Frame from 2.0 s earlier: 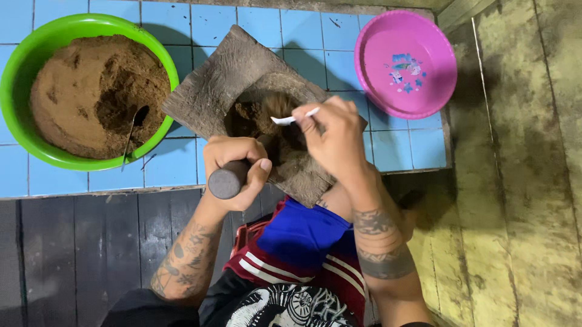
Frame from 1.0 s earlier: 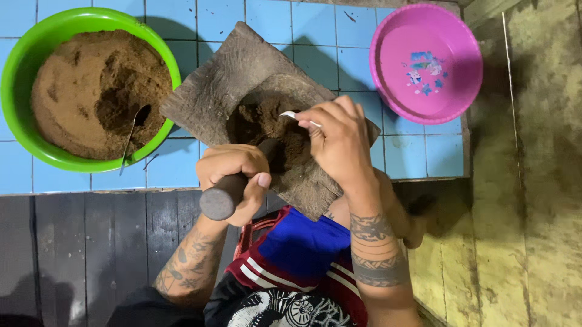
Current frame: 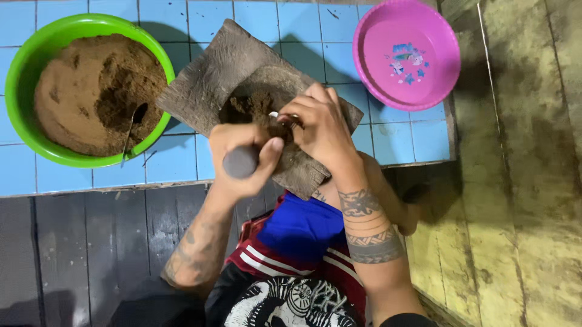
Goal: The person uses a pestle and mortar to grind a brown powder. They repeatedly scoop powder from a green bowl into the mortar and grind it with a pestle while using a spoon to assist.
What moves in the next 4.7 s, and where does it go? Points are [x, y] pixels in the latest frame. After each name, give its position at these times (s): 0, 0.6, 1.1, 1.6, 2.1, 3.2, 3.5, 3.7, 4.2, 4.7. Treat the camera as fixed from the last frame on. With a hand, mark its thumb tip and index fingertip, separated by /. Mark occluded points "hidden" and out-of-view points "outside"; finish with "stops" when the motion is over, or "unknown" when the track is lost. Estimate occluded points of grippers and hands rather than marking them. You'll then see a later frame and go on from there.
dark wooden pestle: [246, 154] [241, 141] [220, 150] [231, 170] [222, 167] [239, 160] [232, 175] [236, 156] [233, 146] [238, 148]
small white plastic spoon: [280, 116] [295, 101] [283, 110] [281, 115] [288, 113] [275, 103] [284, 117] [290, 101] [285, 104] [294, 108]
left hand: [275, 139]/[261, 163] [268, 129]/[249, 153] [248, 133]/[235, 161] [261, 157]/[247, 188] [257, 154]/[244, 184] [271, 147]/[251, 171] [268, 169]/[245, 200] [268, 142]/[249, 169] [261, 133]/[248, 157] [268, 132]/[252, 158]
right hand: [282, 116]/[280, 121] [297, 104]/[295, 106] [289, 118]/[281, 116] [286, 123]/[280, 122] [294, 119]/[287, 121] [296, 121]/[276, 113] [294, 112]/[284, 123] [300, 102]/[290, 107] [292, 110]/[286, 110] [309, 110]/[294, 111]

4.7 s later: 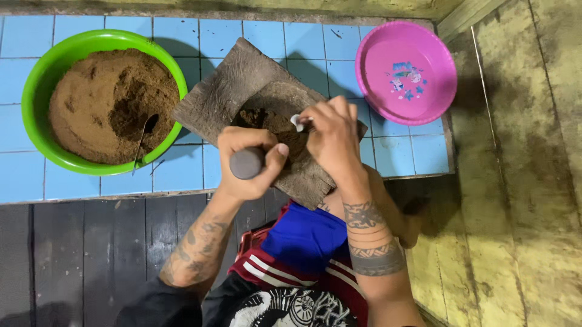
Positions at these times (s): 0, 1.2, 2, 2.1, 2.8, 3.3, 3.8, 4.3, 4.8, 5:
dark wooden pestle: [253, 158] [254, 175] [229, 153] [228, 152] [228, 155] [229, 154] [232, 153] [244, 152] [248, 157] [250, 159]
small white plastic spoon: [301, 122] [292, 124] [279, 118] [271, 123] [279, 115] [292, 116] [277, 119] [274, 119] [268, 116] [275, 117]
left hand: [281, 144]/[265, 168] [286, 167]/[270, 193] [242, 144]/[232, 165] [243, 144]/[231, 165] [241, 148]/[231, 167] [243, 144]/[234, 164] [259, 139]/[248, 164] [276, 143]/[256, 163] [282, 148]/[259, 168] [283, 152]/[259, 170]
right hand: [316, 124]/[302, 124] [310, 132]/[293, 127] [292, 120]/[287, 117] [283, 123]/[280, 120] [289, 117]/[283, 118] [296, 117]/[290, 119] [281, 115]/[281, 115] [291, 115]/[274, 112] [263, 105]/[270, 108] [271, 108]/[278, 112]

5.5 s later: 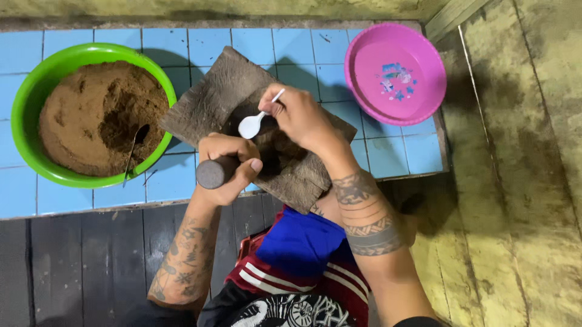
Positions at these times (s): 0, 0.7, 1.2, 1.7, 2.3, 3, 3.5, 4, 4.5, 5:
dark wooden pestle: [230, 166] [236, 166] [235, 182] [255, 179] [240, 203] [238, 200] [229, 196] [226, 197] [219, 179] [238, 192]
small white plastic spoon: [261, 115] [291, 109] [284, 132] [285, 131] [285, 136] [296, 125] [281, 132] [278, 133] [284, 124] [282, 129]
left hand: [262, 157]/[238, 174] [261, 148]/[256, 177] [260, 165]/[254, 188] [283, 165]/[266, 190] [271, 185]/[259, 216] [267, 186]/[259, 218] [261, 178]/[251, 208] [256, 179]/[249, 211] [248, 156]/[248, 182] [262, 181]/[254, 206]
right hand: [260, 98]/[266, 109] [295, 109]/[290, 103] [299, 138]/[285, 135] [297, 136]/[290, 138] [292, 138]/[286, 140] [294, 121]/[297, 125] [298, 135]/[285, 138] [296, 139]/[281, 137] [299, 132]/[285, 129] [283, 132]/[281, 133]

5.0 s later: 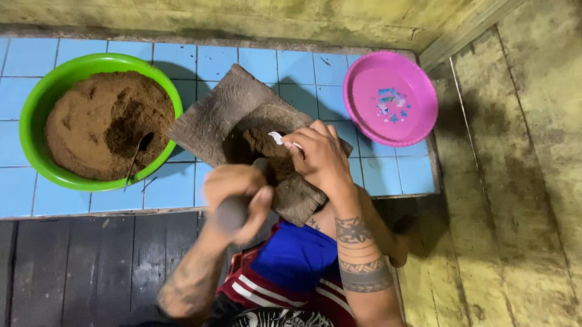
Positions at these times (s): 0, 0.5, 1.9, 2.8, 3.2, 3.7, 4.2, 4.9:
dark wooden pestle: [243, 194] [239, 187] [232, 198] [227, 201] [231, 178] [243, 171] [232, 190] [239, 185]
left hand: [267, 185]/[256, 209] [263, 174]/[255, 199] [263, 187]/[246, 215] [257, 191]/[241, 219] [250, 163]/[242, 188] [265, 159]/[251, 181] [260, 174]/[251, 203] [260, 167]/[249, 193]
right hand: [286, 144]/[284, 144] [295, 138]/[290, 137] [291, 140]/[287, 139] [293, 136]/[292, 134] [291, 148]/[286, 154] [291, 145]/[292, 151] [290, 145]/[293, 150] [294, 153]/[281, 142]

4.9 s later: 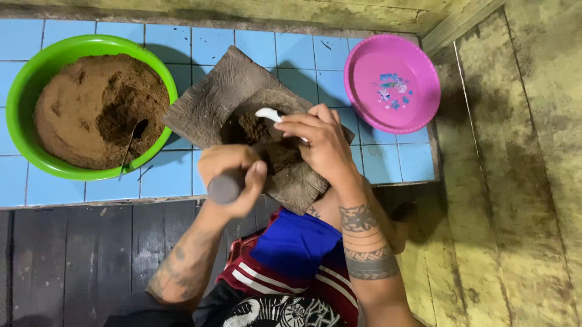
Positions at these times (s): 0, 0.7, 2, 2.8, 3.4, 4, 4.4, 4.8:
dark wooden pestle: [237, 175] [228, 187] [241, 172] [236, 175] [228, 156] [236, 177] [231, 173] [249, 174]
small white plastic spoon: [277, 119] [276, 136] [290, 124] [304, 136] [297, 135] [289, 128] [284, 123] [285, 122]
left hand: [259, 157]/[248, 183] [267, 176]/[249, 206] [270, 157]/[256, 180] [262, 159]/[253, 185] [254, 142]/[248, 161] [258, 158]/[250, 189] [253, 159]/[242, 186] [273, 161]/[257, 185]
right hand: [294, 142]/[280, 130] [288, 142]/[284, 145] [294, 124]/[293, 130] [306, 120]/[304, 132] [291, 122]/[299, 125] [304, 134]/[290, 132] [296, 131]/[285, 127] [299, 135]/[286, 129]

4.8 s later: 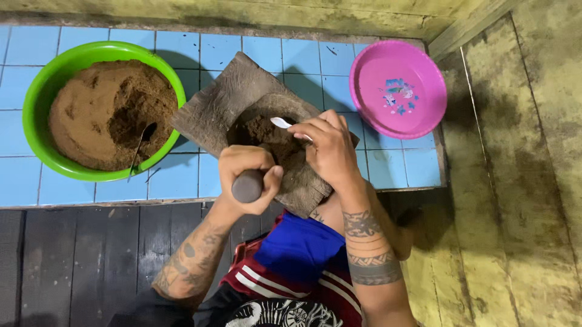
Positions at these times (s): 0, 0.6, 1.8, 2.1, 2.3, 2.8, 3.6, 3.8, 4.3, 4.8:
dark wooden pestle: [254, 177] [239, 182] [251, 193] [254, 197] [255, 182] [246, 173] [239, 186] [240, 171] [251, 168] [245, 163]
small white plastic spoon: [289, 126] [302, 127] [289, 134] [294, 132] [289, 140] [289, 139] [287, 138] [279, 137] [291, 136] [276, 137]
left hand: [277, 165]/[261, 188] [265, 167]/[250, 194] [282, 189]/[266, 214] [291, 196]/[269, 218] [281, 177]/[267, 197] [273, 161]/[257, 181] [271, 182]/[249, 207] [266, 157]/[252, 180] [275, 156]/[260, 181] [267, 148]/[260, 169]
right hand: [303, 139]/[290, 133] [312, 127]/[306, 132] [295, 132]/[291, 137] [293, 132]/[294, 133] [292, 140]/[292, 146] [302, 142]/[293, 141] [301, 147]/[288, 142] [292, 152]/[284, 146] [306, 144]/[293, 139] [301, 157]/[282, 144]

